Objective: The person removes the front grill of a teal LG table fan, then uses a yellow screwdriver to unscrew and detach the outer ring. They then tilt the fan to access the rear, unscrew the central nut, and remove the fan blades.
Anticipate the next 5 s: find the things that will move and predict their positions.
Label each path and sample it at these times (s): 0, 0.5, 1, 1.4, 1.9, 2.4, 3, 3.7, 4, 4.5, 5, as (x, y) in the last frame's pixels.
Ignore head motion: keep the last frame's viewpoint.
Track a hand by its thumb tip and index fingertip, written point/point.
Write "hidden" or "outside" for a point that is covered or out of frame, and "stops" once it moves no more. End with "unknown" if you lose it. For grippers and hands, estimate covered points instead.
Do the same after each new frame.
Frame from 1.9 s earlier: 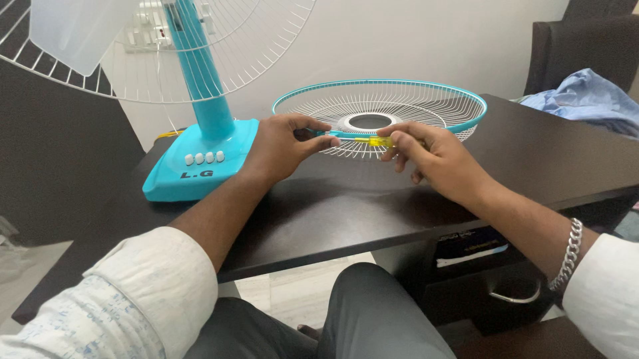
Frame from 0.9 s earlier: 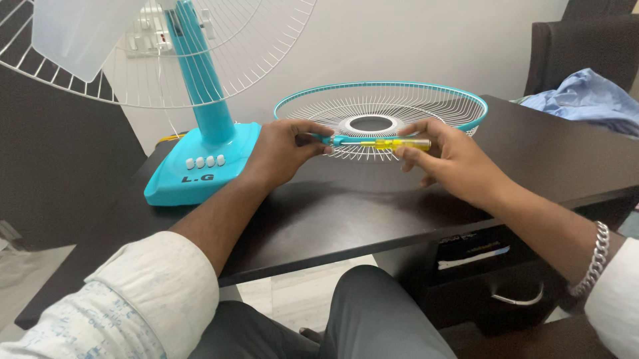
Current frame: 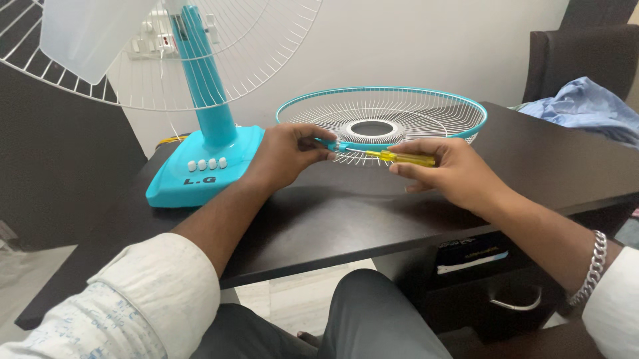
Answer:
yellow screwdriver: (388, 157) (387, 153) (373, 159) (358, 153) (337, 160) (333, 154) (336, 156) (340, 154) (343, 156) stops
teal outer grill ring: (354, 146) (355, 147) (351, 150) (340, 147) (333, 146) (328, 145) (328, 146) (331, 145) stops
white wire front grill: (371, 129) (370, 129) (369, 128) (374, 129) (377, 131) (385, 129) (379, 130) stops
left hand: (329, 158)/(333, 139) (330, 157)/(334, 142) (336, 143)/(318, 146) (324, 136)/(310, 139) (314, 130)/(300, 129) (310, 130)/(291, 121) (310, 133)/(288, 122) (309, 133)/(287, 122) (311, 133)/(287, 122) (312, 132)/(287, 120) (314, 131)/(289, 117)
right hand: (397, 168)/(390, 153) (406, 149)/(403, 147) (391, 157)/(378, 155) (362, 166)/(354, 149) (337, 171)/(348, 155) (340, 174)/(340, 160) (344, 172)/(344, 158) (348, 172)/(351, 165) (343, 167)/(345, 141) (350, 160)/(350, 142) (356, 157)/(352, 143)

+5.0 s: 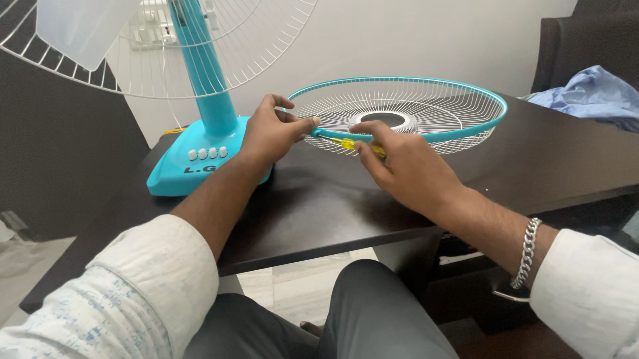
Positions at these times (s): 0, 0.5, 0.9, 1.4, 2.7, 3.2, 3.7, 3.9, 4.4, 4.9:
yellow screwdriver: (349, 145) (356, 144) (367, 148) (372, 149) (382, 151) (377, 149) (383, 144) (377, 145) (378, 145) (371, 148)
teal outer grill ring: (339, 136) (342, 136) (347, 136) (350, 140) stops
left hand: (317, 121)/(292, 107) (320, 124)/(294, 108) (322, 126)/(300, 107) (321, 131)/(310, 111) (323, 133)/(322, 138) stops
right hand: (360, 148)/(356, 133) (367, 140)/(361, 136) (373, 162)/(365, 135) (372, 153)/(384, 150) (393, 145)/(373, 168) (384, 150)/(382, 151) (377, 155)/(378, 138) (378, 146)/(390, 142) (382, 153)/(379, 142) (385, 145)/(388, 148)

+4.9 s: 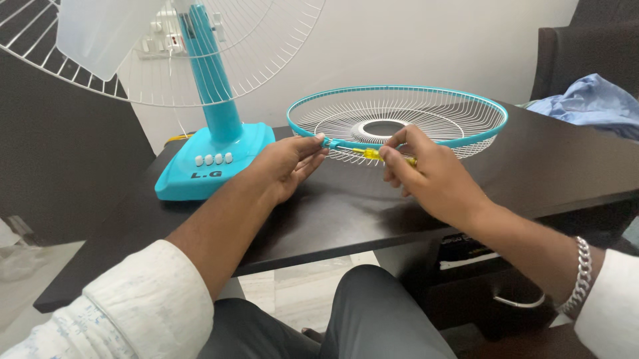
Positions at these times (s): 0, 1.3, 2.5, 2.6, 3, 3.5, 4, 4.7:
right hand: (386, 151)/(389, 154) (395, 147)/(386, 138) (394, 145)/(378, 149) (394, 148)/(380, 148) (389, 150)/(381, 142) (393, 164)/(388, 144) (396, 142)/(392, 140) (394, 148)/(385, 145)

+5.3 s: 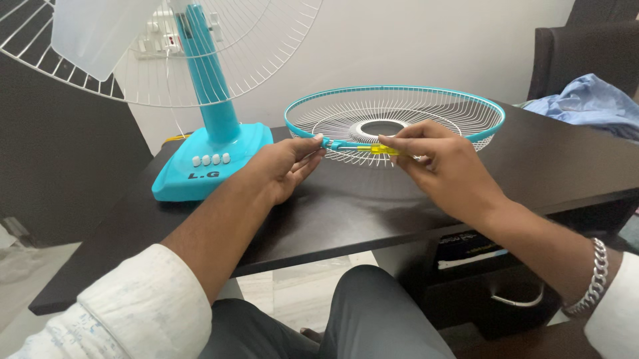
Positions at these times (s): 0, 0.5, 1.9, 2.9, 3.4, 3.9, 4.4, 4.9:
yellow screwdriver: (379, 149) (395, 134) (392, 158) (383, 153) (384, 151) (381, 151) (380, 155) (382, 160)
right hand: (393, 160)/(378, 142) (403, 147)/(398, 130) (395, 170)/(390, 154) (397, 156)/(389, 146) (397, 143)/(383, 145) (400, 159)/(386, 152) (390, 169)/(379, 153) (389, 173)/(388, 154)

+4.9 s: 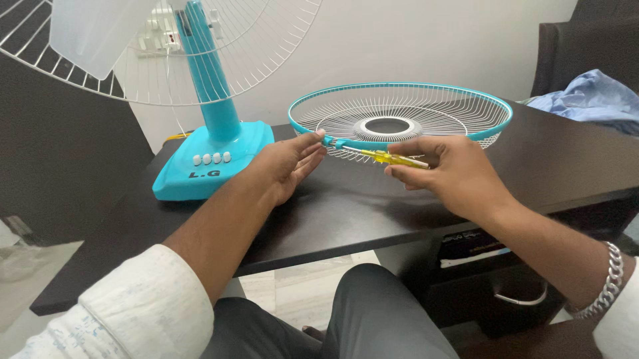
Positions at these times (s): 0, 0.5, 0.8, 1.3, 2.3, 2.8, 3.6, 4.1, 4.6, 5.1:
yellow screwdriver: (383, 158) (383, 153) (380, 154) (381, 155) (383, 145) (434, 105) (419, 141) (398, 158) (388, 179) (386, 181)
teal outer grill ring: (356, 145) (357, 142) (357, 144) (357, 143) (355, 142) (364, 144) (375, 144) (359, 142) stops
left hand: (321, 137)/(317, 146) (325, 138)/(324, 142) (327, 136)/(325, 142) (327, 137)/(325, 143) (322, 138)/(318, 140) (350, 129)/(336, 114) (370, 156)/(357, 120) (344, 152)/(323, 132) stops
right hand: (391, 170)/(390, 151) (394, 155)/(390, 165) (391, 157)/(388, 163) (392, 162)/(388, 158) (399, 156)/(383, 145) (424, 112)/(419, 133) (381, 148)/(370, 156) (390, 145)/(377, 129) (376, 158)/(374, 148) (374, 158)/(373, 148)

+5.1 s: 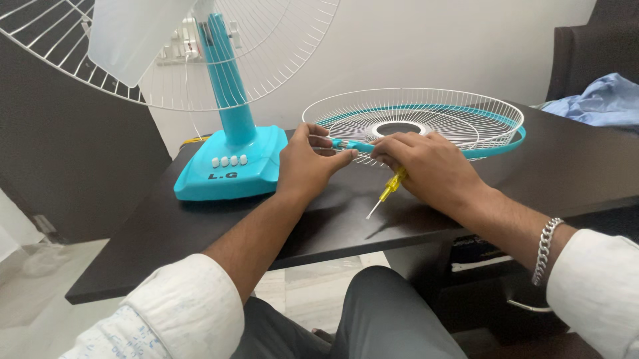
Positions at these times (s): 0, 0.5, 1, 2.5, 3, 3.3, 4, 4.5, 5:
yellow screwdriver: (392, 184) (392, 186) (409, 180) (399, 192) (399, 189) (399, 188) (408, 185) (351, 108) (332, 113)
teal outer grill ring: (363, 148) (366, 156) (379, 173) (371, 169) (374, 170) (369, 171) (389, 211) stops
small metal screw: (344, 145) hidden hidden hidden hidden hidden (391, 170) (301, 119) hidden
left hand: (355, 155)/(325, 137) (352, 165)/(345, 144) (362, 180)/(360, 171) (364, 177)/(361, 167) (374, 185)/(372, 161) (376, 178)/(377, 168) (389, 176)/(387, 170) (294, 112)/(293, 110) (293, 120)/(289, 118)
right hand: (380, 162)/(379, 152) (384, 166)/(378, 155) (393, 155)/(389, 141) (388, 167)/(381, 156) (386, 167)/(385, 155) (388, 165)/(384, 154) (393, 171)/(392, 157) (316, 121)/(314, 120) (301, 125)/(299, 127)

